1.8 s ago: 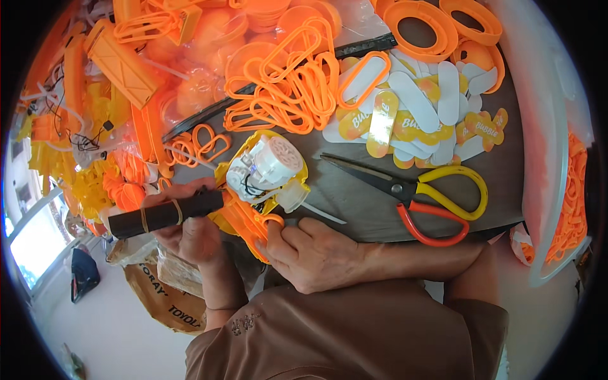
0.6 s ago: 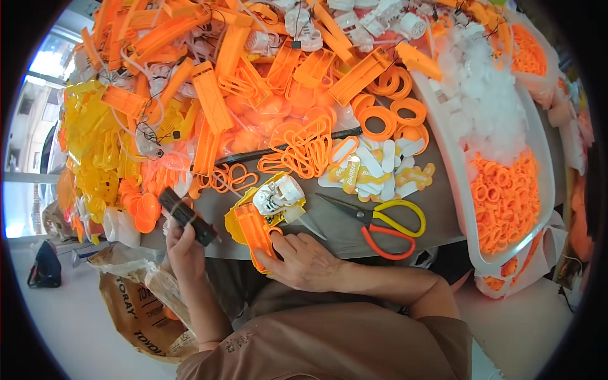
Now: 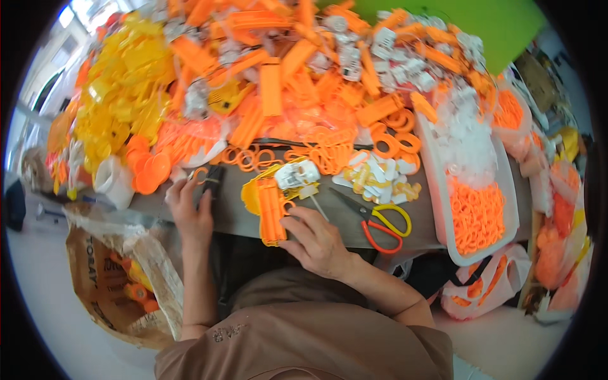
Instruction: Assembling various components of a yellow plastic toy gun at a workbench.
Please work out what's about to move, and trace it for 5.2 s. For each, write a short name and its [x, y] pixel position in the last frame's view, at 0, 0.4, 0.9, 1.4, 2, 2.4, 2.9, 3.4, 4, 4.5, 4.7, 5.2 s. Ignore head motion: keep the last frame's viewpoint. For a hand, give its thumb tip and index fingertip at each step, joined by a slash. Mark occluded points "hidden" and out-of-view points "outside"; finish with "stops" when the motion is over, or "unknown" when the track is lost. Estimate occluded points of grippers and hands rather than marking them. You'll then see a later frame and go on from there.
yellow toy gun body with motor and orange handle insert: [277, 195] [264, 197] [264, 197] [264, 197] [264, 197] [264, 197] [264, 197] [275, 214] [274, 210] [270, 215] [269, 212] [277, 239]
yellow vented shell half: hidden hidden hidden [144, 96] [293, 209] [296, 225] [276, 174] [284, 180] [284, 181] [281, 180] [281, 180] [278, 216]
left hand: [203, 192]/[195, 180] [201, 174]/[188, 161] [145, 87]/[150, 87] [126, 98]/[122, 97] [284, 286]/[299, 273] [291, 284]/[290, 254] [269, 199]/[254, 161] [275, 203]/[263, 168] [278, 204]/[265, 169] [276, 203]/[262, 171] [274, 198]/[261, 169] [270, 248]/[275, 205]
right hand: [283, 248]/[283, 223] [315, 224]/[314, 209] [326, 213]/[324, 204] [322, 215]/[320, 209] [330, 227]/[328, 187] [335, 226]/[325, 212] [330, 187]/[329, 174] [325, 192]/[328, 176] [307, 189]/[319, 170] [299, 189]/[308, 167] [300, 188]/[312, 165] [306, 236]/[322, 187]

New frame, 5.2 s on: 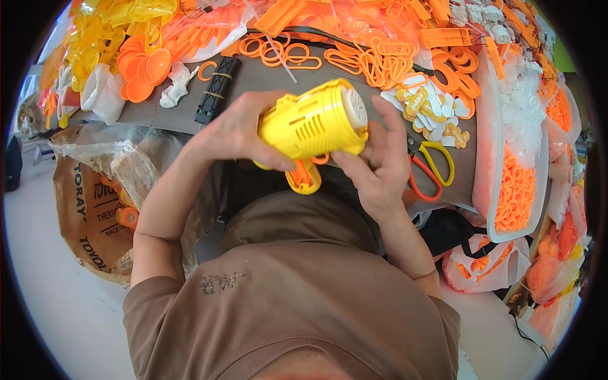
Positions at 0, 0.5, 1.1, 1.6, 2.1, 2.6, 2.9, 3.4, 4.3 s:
yellow toy gun body with motor and orange handle insert: [309, 157] [313, 183] [313, 213] [312, 207] [313, 194] [325, 163] [315, 165] [315, 156] [340, 121]
yellow vented shell half: [306, 125] [278, 211] [286, 237] [290, 229] [309, 220] [322, 189] [312, 189] [316, 183] [325, 156]
left hand: [289, 167]/[301, 111] [276, 220]/[286, 157] [281, 231]/[293, 178] [288, 222]/[298, 178] [298, 222]/[308, 162] [292, 197]/[280, 158] [284, 185]/[272, 161] [288, 197]/[277, 157] [299, 190]/[286, 96]
right hand: [339, 158]/[372, 98] [330, 224]/[366, 144] [314, 273]/[331, 178] [312, 255]/[333, 177] [325, 242]/[349, 173] [331, 219]/[376, 153] [323, 215]/[363, 150] [327, 213]/[364, 141] [333, 187]/[389, 114]

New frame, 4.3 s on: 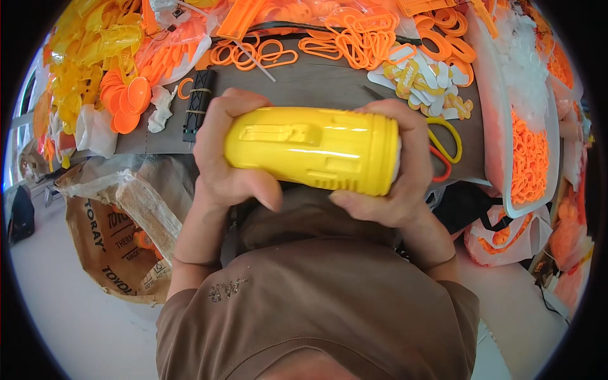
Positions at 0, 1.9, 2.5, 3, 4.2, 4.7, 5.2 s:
yellow toy gun body with motor and orange handle insert: [312, 128] [271, 133] [253, 126] [251, 132] [290, 186] [289, 185] [232, 171]
yellow vented shell half: [312, 161] [238, 118] [214, 112] [209, 120] [276, 200] [280, 193] [207, 174]
left hand: [288, 204]/[261, 103] [251, 163]/[262, 75] [228, 151]/[250, 81] [235, 169]/[243, 85] [265, 218]/[287, 132] [283, 205]/[282, 137] [185, 173]/[210, 122]
right hand: [328, 190]/[375, 103] [314, 131]/[305, 123] [347, 150]/[328, 111] [341, 173]/[326, 124] [297, 189]/[318, 159] [297, 180]/[312, 158] [298, 180]/[293, 143]

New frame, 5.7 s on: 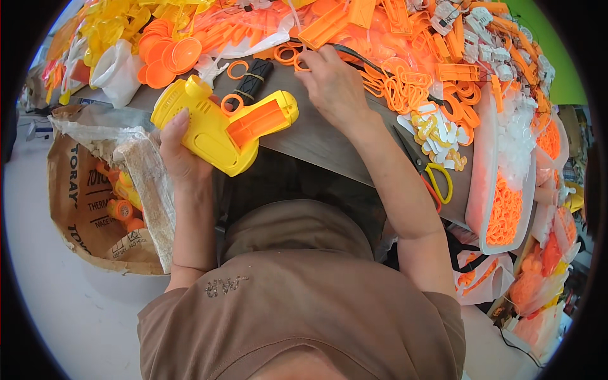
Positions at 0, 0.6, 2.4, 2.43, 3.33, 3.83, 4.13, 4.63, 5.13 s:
yellow toy gun body with motor and orange handle insert: [226, 123] [246, 122] [311, 211] [310, 212] [321, 176] [306, 155] [298, 143] [295, 142] [300, 150]
yellow vented shell half: [204, 128] [225, 127] [300, 235] [300, 236] [305, 170] [288, 149] [279, 140] [276, 138] [281, 146]
small orange ring: [302, 62] [351, 107] [338, 223] [338, 225] [341, 146] [311, 112] [295, 98] [292, 96] [298, 100]
orange domed cap: hidden hidden hidden hidden hidden [373, 103] [375, 106] [369, 144] [378, 166]
orange domed cap: hidden hidden hidden hidden hidden [362, 108] [347, 104] stops
left hand: [178, 115]/[193, 88] [201, 112]/[216, 84] [306, 250]/[328, 183] [303, 256]/[330, 189] [315, 177]/[319, 125] [288, 125]/[296, 102] [272, 110]/[283, 98] [266, 108]/[280, 97] [265, 116]/[288, 98]
right hand: [298, 75]/[300, 60] [356, 113]/[347, 106] [336, 231]/[356, 223] [335, 236]/[356, 229] [459, 85]/[460, 73] [380, 106]/[378, 93] [381, 113]/[375, 98] [367, 166]/[367, 126] [372, 185]/[373, 142]

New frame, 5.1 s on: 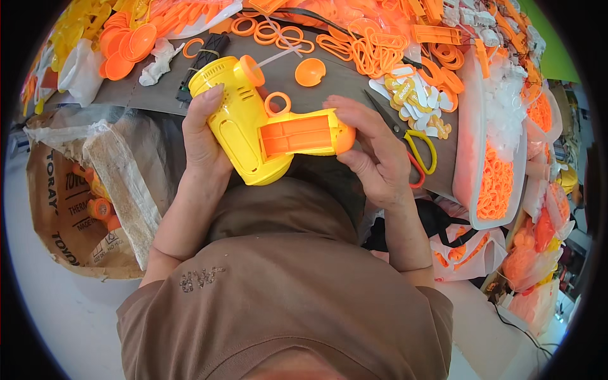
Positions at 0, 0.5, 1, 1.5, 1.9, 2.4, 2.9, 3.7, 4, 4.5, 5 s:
yellow toy gun body with motor and orange handle insert: [257, 123] [250, 142] [257, 161] [278, 173] [276, 164] [280, 159] [313, 182] [309, 198] [310, 210] [306, 210] [301, 199]
yellow vented shell half: [236, 122] [226, 134] [236, 153] [266, 170] [262, 158] [265, 150] [306, 171] [302, 190] [305, 200] [300, 199] [294, 192]
small orange ring: [251, 70] [248, 89] [263, 119] [308, 153] [300, 144] [303, 133] [351, 171] [349, 196] [350, 211] [342, 207] [339, 188]
orange domed cap: [344, 133] [339, 165] [329, 196] [328, 206] [329, 204] [337, 201] hidden hidden hidden hidden hidden
large orange nozzle ring: hidden hidden hidden hidden hidden hidden [341, 127] [326, 158] [333, 179] [327, 175] [313, 161]
left hand: [214, 91]/[242, 69] [203, 124]/[239, 79] [218, 153]/[258, 102] [279, 183]/[286, 128] [268, 175]/[283, 126] [271, 164]/[286, 116] [325, 197]/[333, 135] [318, 211]/[336, 157] [320, 227]/[340, 166] [314, 221]/[335, 169] [311, 212]/[317, 144]
right hand: [339, 156]/[336, 107] [352, 165]/[329, 127] [332, 204]/[317, 181] [299, 174]/[303, 135] [306, 153]/[312, 119] [431, 75]/[432, 73] [321, 82]/[311, 89] [351, 188]/[302, 148] [342, 184]/[298, 166] [341, 206]/[296, 163] [311, 206]/[314, 141]

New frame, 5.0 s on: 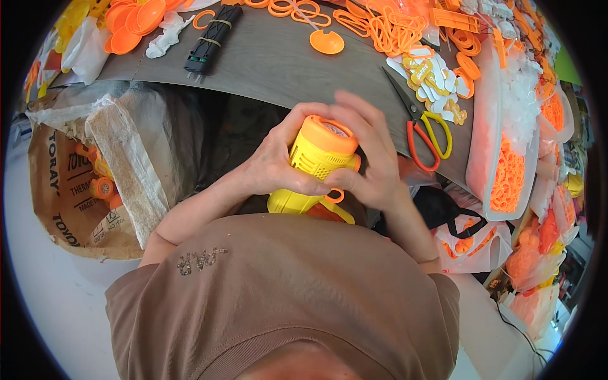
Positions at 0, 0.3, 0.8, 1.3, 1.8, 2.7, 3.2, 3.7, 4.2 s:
yellow toy gun body with motor and orange handle insert: [315, 173] [309, 175] [327, 161] [318, 122] [309, 101] [300, 118] [303, 119] [310, 120] [309, 112]
yellow vented shell half: [309, 165] [303, 167] [319, 150] [324, 113] [317, 88] [303, 108] [306, 110] [315, 110] [316, 103]
small orange ring: [356, 163] [347, 165] [366, 157] [357, 147] [351, 127] [349, 138] [349, 136] [344, 139] [348, 131]
large orange nozzle ring: [330, 133] [319, 138] [350, 108] [393, 109] [386, 95] [372, 93] [366, 87] [357, 89] [373, 85]
orange oval loop trim: hidden hidden hidden hidden hidden [266, 62] [295, 75] [306, 82] [300, 71]
left hand: [325, 187]/[333, 117] [319, 187]/[321, 124] [352, 171]/[337, 69] [303, 127]/[290, 88] [254, 17]/[254, 24] [262, 68]/[271, 64] [290, 84]/[300, 71] [304, 140]/[304, 68] [303, 136]/[299, 60]
right hand: [327, 180]/[332, 112] [318, 171]/[333, 133] [339, 126]/[332, 87] [400, 102]/[373, 84] [389, 88]/[373, 71] [372, 95]/[356, 66] [364, 95]/[350, 69] [355, 91]/[350, 76] [377, 88]/[361, 71]

